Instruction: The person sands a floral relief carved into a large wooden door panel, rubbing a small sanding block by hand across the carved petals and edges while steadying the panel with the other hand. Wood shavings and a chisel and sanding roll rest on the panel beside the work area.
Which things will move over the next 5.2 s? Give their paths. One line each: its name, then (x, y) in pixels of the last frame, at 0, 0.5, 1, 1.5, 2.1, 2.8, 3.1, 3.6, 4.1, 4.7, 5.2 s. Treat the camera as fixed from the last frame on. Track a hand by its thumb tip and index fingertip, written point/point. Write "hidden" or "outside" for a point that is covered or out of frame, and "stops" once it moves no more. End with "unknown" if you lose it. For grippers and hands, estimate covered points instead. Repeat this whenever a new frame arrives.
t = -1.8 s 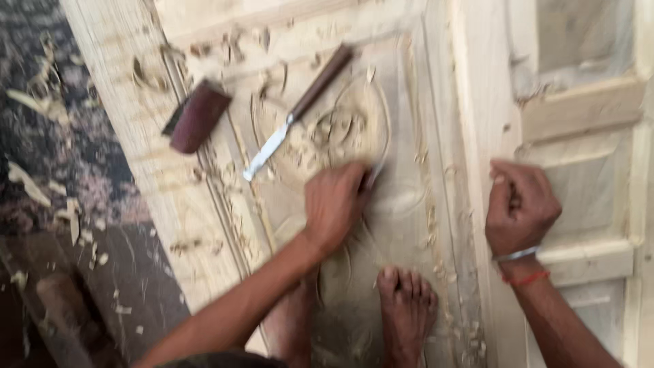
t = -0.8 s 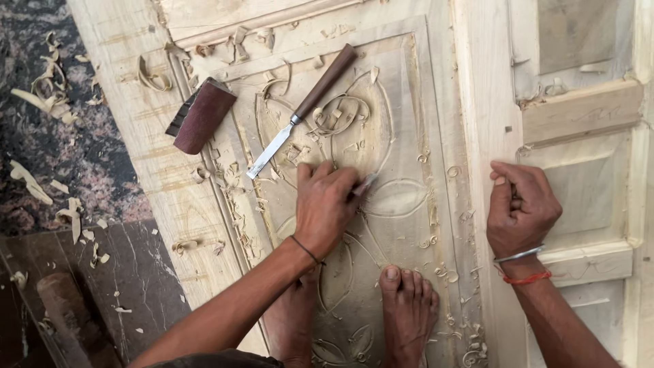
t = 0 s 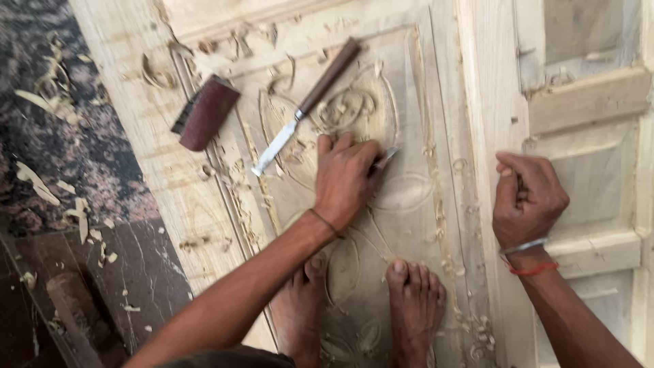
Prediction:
small folded sandpaper block: (382, 163) (384, 167) (394, 139) (387, 146) (390, 131) (395, 138) (391, 158) (383, 174) (377, 180) (403, 142) (380, 169)
left hand: (380, 170)/(370, 172) (391, 160)/(382, 161) (394, 146)/(382, 152) (395, 134)/(380, 141) (393, 138)/(380, 145) (394, 148)/(382, 152) (388, 163)/(380, 163) (380, 178)/(371, 180) (386, 173)/(375, 174) (401, 150)/(393, 149) (378, 175)/(372, 175)

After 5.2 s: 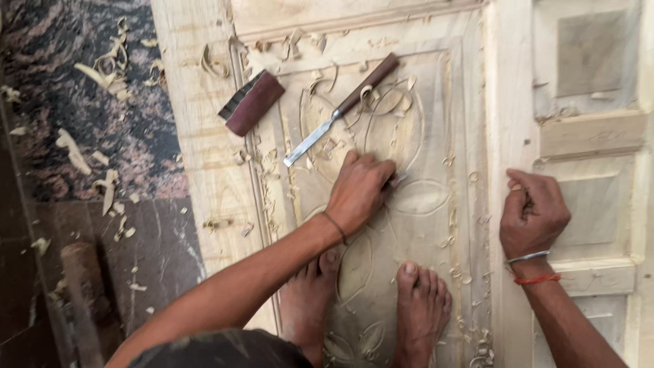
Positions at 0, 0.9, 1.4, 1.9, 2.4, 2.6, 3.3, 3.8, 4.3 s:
small folded sandpaper block: (393, 181) (378, 191) (364, 197) (402, 209) (427, 211) (430, 222) outside (406, 190) (405, 201)
wooden-handled chisel: (340, 110) (340, 110) (340, 110) (340, 110) (340, 110) (345, 110) (262, 70) (253, 60) (253, 60)
curled maroon sandpaper roll: (252, 103) (252, 103) (252, 103) (252, 103) (252, 103) (252, 103) (274, 87) (250, 85) (250, 85)
left hand: (390, 187)/(385, 186) (385, 190)/(378, 190) (366, 194)/(357, 197) (396, 239)/(389, 221) (379, 205)/(378, 194) (370, 132)/(392, 102) (292, 105)/(283, 74) (330, 86)/(330, 56) (346, 90)/(340, 71)
right hand: (524, 187)/(510, 173) (521, 187)/(509, 173) (519, 182)/(507, 168) (401, 210)/(395, 208) (421, 212)/(424, 205) (419, 230)/(426, 217) (506, 264)/(512, 259) (395, 198)/(407, 190) (395, 192)/(410, 197)

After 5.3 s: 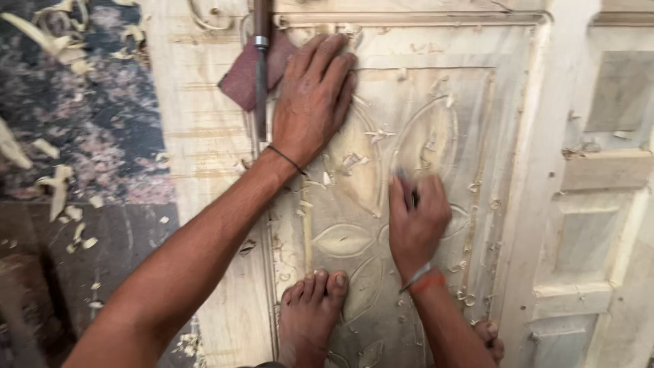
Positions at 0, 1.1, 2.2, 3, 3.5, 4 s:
small folded sandpaper block: (406, 187) (405, 203) (404, 180) (402, 207) (410, 185) (408, 186)
right hand: (394, 182)/(409, 200) (392, 185)/(405, 200) (392, 186)/(409, 201) (393, 194)/(406, 206) (395, 179)/(409, 184) (395, 179)/(409, 192)

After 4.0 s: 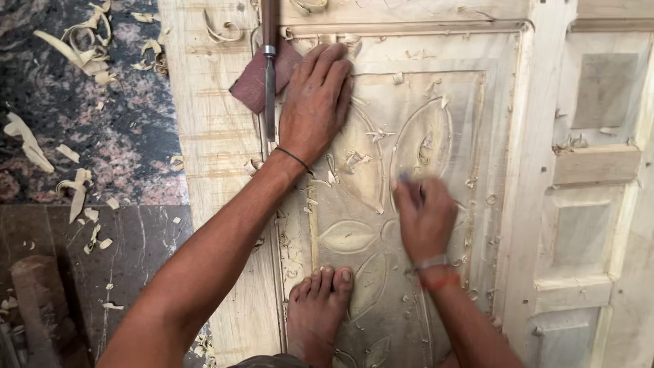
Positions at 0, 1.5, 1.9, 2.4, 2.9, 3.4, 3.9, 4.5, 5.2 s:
small folded sandpaper block: (409, 188) (406, 162) (419, 135) (407, 153) (423, 133) (429, 124) (416, 144) (409, 158) (409, 151)
right hand: (396, 181)/(410, 194) (399, 149)/(411, 163) (407, 137)/(412, 152) (409, 128)/(416, 134) (413, 126)/(421, 137) (415, 128)/(420, 140) (413, 129)/(420, 141) (405, 139)/(413, 153) (402, 140)/(411, 152)

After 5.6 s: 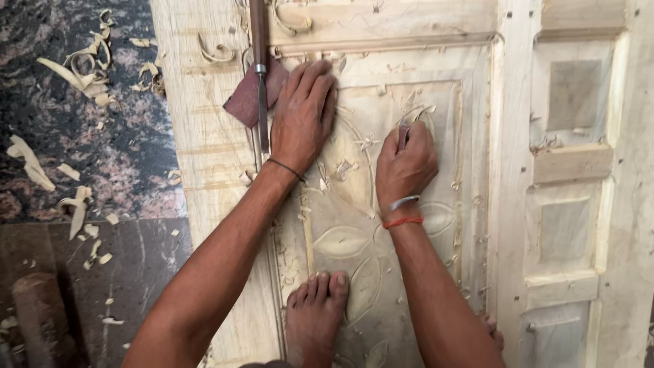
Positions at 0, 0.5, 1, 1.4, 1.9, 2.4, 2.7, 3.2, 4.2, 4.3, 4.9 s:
small folded sandpaper block: (404, 135) (403, 144) (428, 161) (356, 189) (355, 151) (354, 174) (346, 186) (339, 169) (368, 173) (375, 152) (376, 149)
left hand: (334, 93)/(330, 81) (333, 92)/(330, 80) (324, 95)/(327, 73) (370, 195)/(364, 180) (365, 154)/(354, 150) (359, 173)/(350, 174) (351, 178)/(346, 179) (340, 173)/(340, 166) (370, 170)/(363, 170) (368, 168)/(366, 167) (368, 162)/(367, 160)
right hand: (393, 144)/(401, 151) (402, 127)/(410, 136) (414, 153)/(419, 161) (360, 208)/(362, 187) (474, 195)/(470, 181) (490, 162)/(484, 151) (488, 164)/(480, 151) (479, 160)/(472, 147) (498, 151)/(486, 143) stops

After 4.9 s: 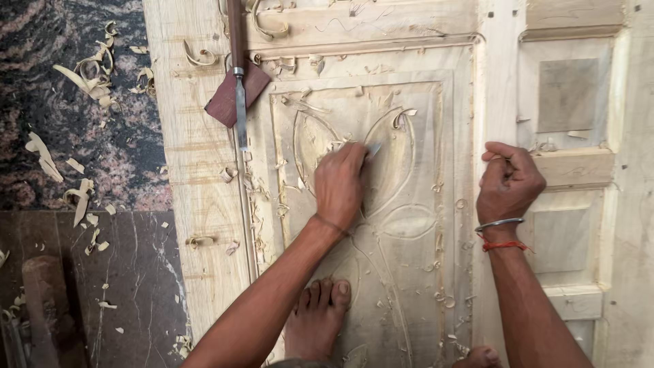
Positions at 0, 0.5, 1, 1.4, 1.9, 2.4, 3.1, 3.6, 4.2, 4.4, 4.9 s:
small folded sandpaper block: (371, 152) (372, 142) (388, 129) (391, 131) (404, 122) (389, 134) (403, 121) (388, 121) (384, 128) (386, 124) (377, 141)
left hand: (363, 165)/(361, 163) (369, 137)/(370, 134) (370, 132)/(378, 128) (382, 125)/(389, 122) (387, 125)/(389, 121) (383, 129)/(383, 128) (388, 118)/(391, 118) (385, 121)/(389, 122) (372, 134)/(376, 135) (370, 137)/(372, 137) (368, 142)/(374, 137)
right hand: (501, 157)/(488, 148) (501, 168)/(486, 158) (501, 172)/(485, 164) (501, 172)/(485, 164) (503, 172)/(488, 163) (503, 172)/(487, 162) (500, 170)/(485, 161) (501, 171)/(484, 163) (499, 170)/(483, 162) stops

